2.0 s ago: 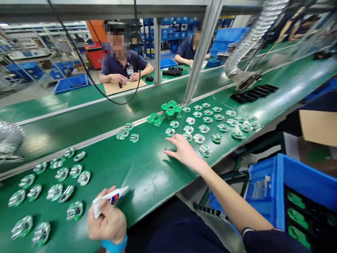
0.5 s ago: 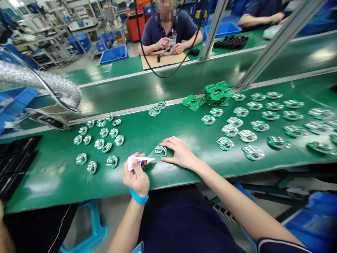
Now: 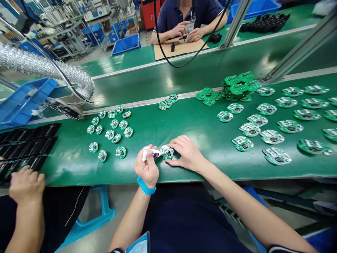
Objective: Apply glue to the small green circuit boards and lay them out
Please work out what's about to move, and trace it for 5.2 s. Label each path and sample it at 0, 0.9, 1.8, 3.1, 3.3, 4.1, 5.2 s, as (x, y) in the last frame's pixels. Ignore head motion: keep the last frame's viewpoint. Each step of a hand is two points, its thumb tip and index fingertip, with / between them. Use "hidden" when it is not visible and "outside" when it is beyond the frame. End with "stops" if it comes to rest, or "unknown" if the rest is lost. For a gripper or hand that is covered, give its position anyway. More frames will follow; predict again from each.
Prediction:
white glue tube: (152, 153) (154, 152) (157, 150) (163, 148) (162, 148) (94, 190) (94, 190)
small round green circuit board: (166, 152) (167, 152) (168, 152) (170, 152) (169, 152) (119, 145) (86, 150)
left hand: (149, 151)/(149, 147) (154, 152)/(153, 147) (156, 149)/(155, 144) (162, 148)/(162, 143) (160, 147)/(160, 143) (75, 192)/(87, 184) unknown
right hand: (165, 159)/(166, 148) (165, 157)/(166, 149) (165, 158)/(167, 149) (164, 157)/(168, 148) (164, 158)/(167, 149) (119, 154)/(119, 143) (159, 105)/(162, 99)

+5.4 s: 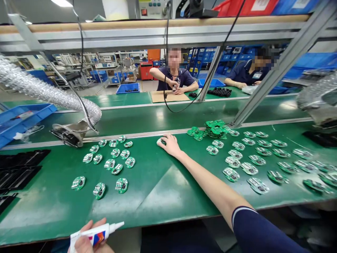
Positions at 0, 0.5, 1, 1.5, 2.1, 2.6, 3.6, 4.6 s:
white glue tube: (96, 235) (126, 222) (137, 216) (156, 200) (162, 203) (164, 210) (162, 204) (172, 205)
small round green circuit board: hidden (175, 166) (182, 165) (176, 195) (174, 200) (173, 201) (174, 200) (173, 196)
small round green circuit board: (160, 143) (165, 163) stops
left hand: (87, 229)/(93, 230) (115, 216)/(118, 211) (129, 210)/(130, 205) (151, 196)/(151, 190) (160, 201)/(158, 194) (167, 209)/(164, 199) (163, 204)/(160, 195) (174, 206)/(172, 196)
right hand: (159, 143)/(160, 140) (173, 175)/(168, 159) (179, 171)/(178, 159) (175, 200)/(169, 183) (172, 206)/(166, 188) (171, 207)/(166, 187) (171, 210)/(175, 180) (171, 208)/(175, 179)

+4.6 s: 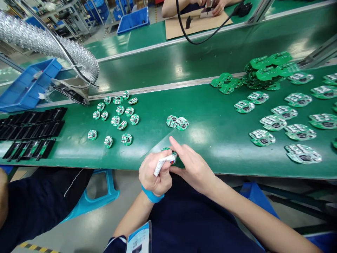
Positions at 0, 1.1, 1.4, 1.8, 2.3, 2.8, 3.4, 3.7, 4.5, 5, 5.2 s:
white glue tube: (164, 162) (88, 188) (79, 198) (79, 193) (115, 170) (137, 165) (148, 163) (148, 164) (143, 165) (143, 162) (139, 162)
small round green circuit board: (168, 154) (116, 135) (102, 131) stops
small round green circuit board: (181, 124) (181, 124) (181, 124) (181, 124) (180, 124) (176, 139) (164, 159) (163, 160) (161, 161) (160, 163) (159, 163)
left hand: (166, 163)/(166, 154) (70, 192)/(81, 184) (64, 202)/(73, 193) (64, 196)/(75, 188) (105, 167)/(112, 164) (130, 162)/(133, 155) (147, 162)/(144, 155) (147, 164)/(145, 157) (144, 165)/(143, 158) (143, 161)/(141, 155) (140, 162)/(138, 155)
right hand: (167, 163)/(172, 138) (116, 144)/(106, 123) (103, 136)/(95, 122) (111, 131)/(108, 119) (179, 131)/(178, 115) (174, 144)/(173, 121) (168, 161)/(159, 141) (167, 162)/(158, 142) (164, 164)/(155, 143) stops

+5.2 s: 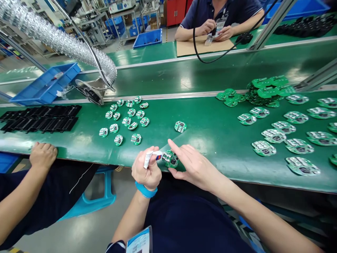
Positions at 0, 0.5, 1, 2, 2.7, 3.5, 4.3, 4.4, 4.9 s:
white glue tube: (153, 156) (162, 161) (154, 160) (77, 186) (136, 158) (161, 145) (161, 149) (161, 150) (155, 149)
small round green circuit board: (170, 159) (172, 159) (167, 159) (99, 148) stops
small round green circuit board: (180, 126) (180, 126) (180, 126) (180, 126) (179, 131) (175, 146) (175, 148) stops
left hand: (154, 156)/(152, 150) (164, 162)/(163, 154) (155, 162)/(153, 154) (62, 188)/(73, 185) (128, 153)/(131, 151) (158, 143)/(157, 139) (161, 148)/(159, 144) (161, 149)/(159, 144) (155, 148)/(153, 144)
right hand: (172, 163)/(169, 140) (171, 164)/(170, 139) (168, 164)/(165, 138) (105, 151)/(99, 136) (178, 138)/(175, 123) (171, 154)/(178, 144) (170, 153)/(178, 146) stops

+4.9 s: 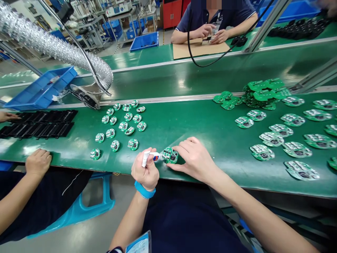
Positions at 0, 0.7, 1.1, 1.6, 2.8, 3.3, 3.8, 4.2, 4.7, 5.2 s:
white glue tube: (151, 156) (151, 155) (156, 159) (157, 158) (97, 199) (119, 175) (141, 149) (177, 104) (165, 95) (169, 96)
small round green circuit board: (170, 155) (168, 156) (168, 157) (167, 158) (93, 132) (91, 130) stops
panel of joined green circuit boards: (265, 86) (265, 86) (265, 86) (265, 86) (265, 86) (265, 86) (265, 86) (271, 78) (271, 76) (290, 59)
left hand: (151, 155)/(149, 151) (150, 153)/(149, 148) (155, 158)/(154, 152) (156, 158)/(155, 152) (94, 162)/(101, 160) unknown
right hand: (166, 161)/(173, 154) (164, 162)/(170, 155) (163, 163)/(170, 155) (162, 162)/(170, 156) (91, 136)/(95, 128) (93, 127)/(98, 118) (247, 77)/(253, 71) (254, 84)/(279, 68) (259, 82)/(268, 76) (251, 83)/(288, 43)

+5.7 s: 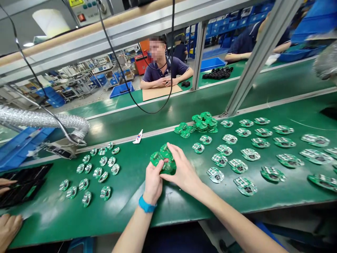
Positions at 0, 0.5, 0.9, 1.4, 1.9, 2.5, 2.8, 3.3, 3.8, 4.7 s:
panel of joined green circuit boards: (164, 159) (165, 159) (159, 169) (159, 165) (161, 163) (157, 162) (155, 161) (148, 160) (146, 162) (156, 154)
left hand: (164, 160)/(165, 156) (168, 173)/(165, 159) (156, 161)/(156, 157) (159, 164)/(157, 157) (162, 161)/(162, 161) (164, 164)/(159, 159) (152, 155)/(153, 156) (137, 149)/(146, 157) (138, 157)/(139, 158) (161, 162)/(162, 159)
right hand: (163, 171)/(167, 141) (168, 160)/(165, 159) (162, 165)/(162, 163) (163, 164)/(164, 162) (162, 157)/(163, 159) (154, 151)/(158, 148) (149, 147)/(157, 154) (145, 141)/(149, 154) (145, 146)/(146, 147) (175, 136)/(178, 128)

